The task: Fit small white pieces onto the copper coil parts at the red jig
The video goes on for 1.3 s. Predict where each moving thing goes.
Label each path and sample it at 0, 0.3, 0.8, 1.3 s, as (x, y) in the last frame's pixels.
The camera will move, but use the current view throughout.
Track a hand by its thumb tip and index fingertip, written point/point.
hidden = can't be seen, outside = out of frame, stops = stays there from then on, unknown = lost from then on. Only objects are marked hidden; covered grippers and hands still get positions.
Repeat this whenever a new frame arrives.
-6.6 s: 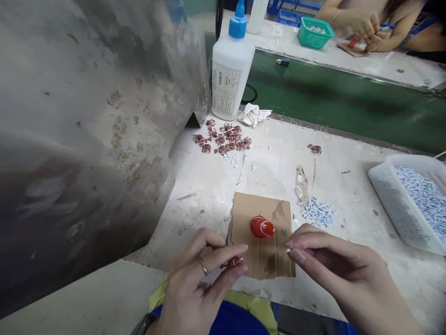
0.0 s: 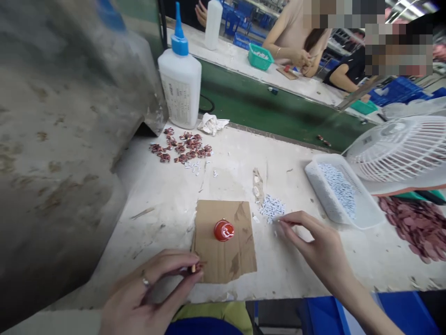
copper-red coil part: hidden (191, 268) (191, 269) (212, 273)
small white piece: (277, 221) (239, 235) (231, 234) (228, 266)
right hand: (283, 224)/(279, 226) (248, 238)/(244, 241) (242, 236)/(232, 239) (235, 264)/(226, 269)

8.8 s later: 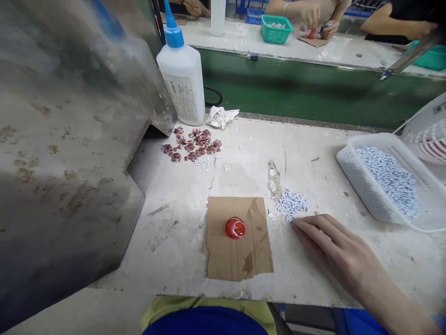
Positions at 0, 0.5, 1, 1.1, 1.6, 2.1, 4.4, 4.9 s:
copper-red coil part: hidden (200, 294) (210, 270) (214, 271) (241, 272) (244, 270) (279, 150) (279, 150)
small white piece: (292, 221) (269, 231) (243, 230) (241, 231) (240, 265) (234, 264) hidden hidden
right hand: (307, 235)/(292, 226) (279, 233)/(275, 237) (257, 232)/(245, 233) (258, 233)/(246, 235) (253, 272)/(240, 273) (252, 276)/(234, 270) (301, 235)/(293, 230) (290, 227)/(287, 226)

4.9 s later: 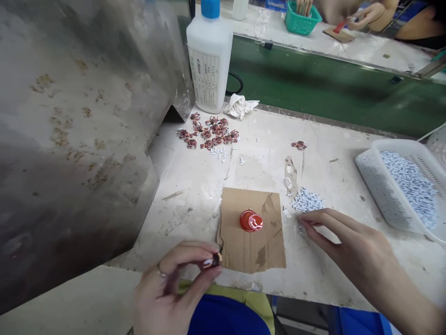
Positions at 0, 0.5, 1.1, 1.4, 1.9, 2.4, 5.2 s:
copper-red coil part: (212, 262) (225, 252) (226, 250) (225, 252) (223, 249) (239, 256) hidden
small white piece: hidden (297, 217) (286, 215) (264, 223) (261, 223) (252, 252) hidden
left hand: (212, 263)/(210, 264) (228, 250)/(233, 248) (231, 253)/(233, 246) (229, 254)/(232, 246) (229, 251)/(229, 246) (246, 260)/(244, 255) unknown
right hand: (308, 224)/(303, 223) (310, 223)/(303, 221) (295, 220)/(293, 221) (273, 225)/(268, 230) (276, 228)/(265, 230) (263, 260)/(253, 260) (311, 240)/(307, 237)

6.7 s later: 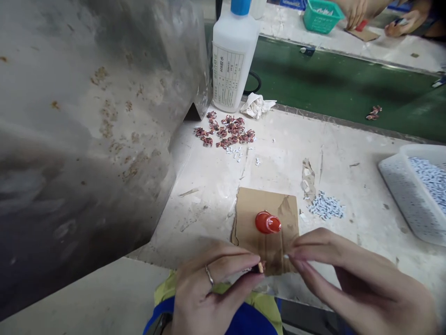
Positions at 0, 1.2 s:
copper-red coil part: (256, 268) (274, 272)
small white piece: (286, 257) (279, 269)
left hand: (258, 270)/(261, 265) (277, 280)/(283, 275)
right hand: (297, 260)/(291, 262) (303, 290)/(281, 279)

